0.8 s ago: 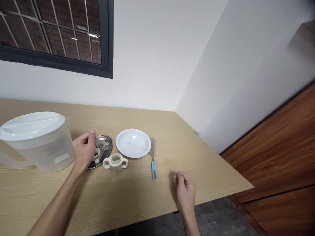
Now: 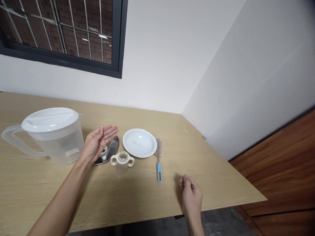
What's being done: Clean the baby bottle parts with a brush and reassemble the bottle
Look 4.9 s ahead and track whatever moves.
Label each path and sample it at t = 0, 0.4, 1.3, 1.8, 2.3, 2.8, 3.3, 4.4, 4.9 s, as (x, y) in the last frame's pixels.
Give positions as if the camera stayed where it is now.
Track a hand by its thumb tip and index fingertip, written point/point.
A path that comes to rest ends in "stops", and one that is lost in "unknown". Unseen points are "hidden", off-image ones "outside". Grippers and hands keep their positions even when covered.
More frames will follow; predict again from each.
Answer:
bottle brush with blue handle: (159, 159) (159, 159) (165, 156) (185, 160) (183, 152) (181, 143) (151, 119) (140, 142) (141, 145)
clear baby bottle with white handles: (123, 161) (123, 161) (123, 161) (123, 161) (122, 162) (123, 161) (109, 138) (106, 138) (107, 141)
left hand: (104, 126)/(111, 127) (109, 130)/(110, 129) (115, 145)/(115, 144) (114, 169)/(115, 154) (118, 173)/(124, 151) (121, 173)/(124, 150) (111, 143)/(107, 133) (106, 142)/(108, 131) (107, 143)/(111, 135)
right hand: (184, 175)/(181, 184) (183, 174)/(180, 182) (168, 167)/(168, 168) (187, 173)/(189, 174) unknown

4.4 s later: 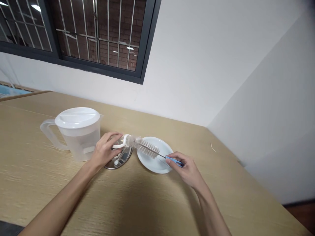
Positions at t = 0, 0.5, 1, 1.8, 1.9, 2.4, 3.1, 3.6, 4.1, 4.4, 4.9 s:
bottle brush with blue handle: (157, 153) (157, 158) (157, 157) (158, 155) (159, 155) (160, 160) (159, 155) (159, 160) (160, 162) (160, 159) (158, 158)
clear baby bottle with white handles: (121, 142) (121, 145) (123, 147) (123, 146) (124, 147) (126, 147) (122, 145) (125, 148) (127, 150) (125, 146) (124, 146)
left hand: (120, 146)/(123, 135) (121, 148)/(126, 140) (121, 148)/(128, 141) (122, 149)/(129, 140) (122, 149)/(129, 141) (123, 150)/(130, 142) (122, 148)/(128, 139) (124, 150)/(130, 143) (124, 151)/(132, 145) (123, 148)/(130, 142) (122, 149)/(128, 141)
right hand: (167, 159)/(167, 159) (168, 163)/(167, 163) (169, 162)/(167, 162) (172, 161)/(168, 157) (173, 161)/(168, 157) (170, 165)/(172, 175) (169, 163)/(170, 160) (169, 165)/(173, 170) (170, 165)/(172, 172) (173, 159)/(178, 172) (169, 167)/(173, 165)

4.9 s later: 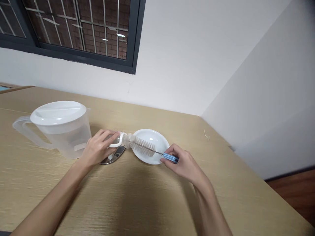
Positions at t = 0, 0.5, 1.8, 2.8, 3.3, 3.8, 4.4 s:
bottle brush with blue handle: (153, 150) (151, 154) (153, 153) (151, 148) (153, 147) (154, 146) (168, 134)
left hand: (114, 144)/(120, 135) (114, 146)/(120, 138) (115, 146)/(122, 139) (112, 143)/(117, 133) (112, 146)/(120, 135) (115, 145)/(120, 134) (119, 143)/(115, 128)
right hand: (163, 158)/(167, 155) (162, 161)/(162, 159) (162, 156)/(161, 158) (163, 154)/(163, 152) (164, 154)/(164, 152) (164, 152)/(164, 150) (175, 143)/(177, 141)

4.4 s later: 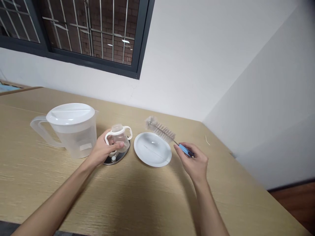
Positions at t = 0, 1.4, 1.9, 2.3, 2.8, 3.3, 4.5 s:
bottle brush with blue handle: (170, 138) (171, 138) (171, 138) (170, 138) (170, 138) (171, 137) (156, 154)
clear baby bottle with white handles: (119, 139) (131, 161) (137, 170) (137, 171) (137, 172) (137, 171) (121, 147)
left hand: (125, 144)/(120, 130) (135, 173)/(135, 151) (138, 187)/(142, 161) (141, 179)/(142, 164) (140, 179)/(142, 164) (140, 187)/(141, 162) (122, 150)/(126, 139)
right hand: (177, 147)/(179, 145) (177, 146)/(179, 145) (178, 146)/(180, 145) (177, 146)/(179, 146) (176, 146)/(179, 145) (177, 146)/(179, 146) (165, 159)/(168, 160)

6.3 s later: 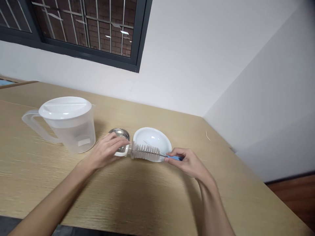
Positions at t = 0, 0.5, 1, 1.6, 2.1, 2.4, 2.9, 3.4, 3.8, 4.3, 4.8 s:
bottle brush with blue handle: (157, 154) (158, 155) (156, 154) (154, 154) (155, 156) (156, 157) (154, 152) (152, 148) (153, 149) (153, 152) (153, 152)
right hand: (166, 159)/(168, 162) (165, 160)/(168, 164) (163, 159)/(167, 162) (162, 161)/(165, 164) (163, 163)/(166, 166) (164, 163)/(167, 167) (162, 157)/(162, 159) (166, 154)/(168, 152) (165, 155)/(167, 152) (164, 157)/(167, 155) (164, 156)/(164, 156)

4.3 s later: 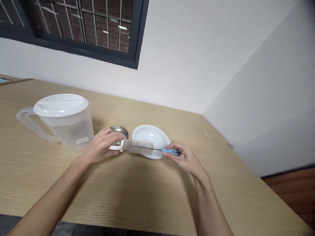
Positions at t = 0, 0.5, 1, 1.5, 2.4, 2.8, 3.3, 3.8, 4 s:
right hand: (163, 153)/(165, 152) (163, 153)/(163, 153) (163, 152)/(162, 156) (163, 151)/(162, 156) (160, 151)/(162, 143) (162, 151)/(161, 148) (161, 155)/(162, 153) (161, 152)/(159, 147) (160, 152)/(159, 149)

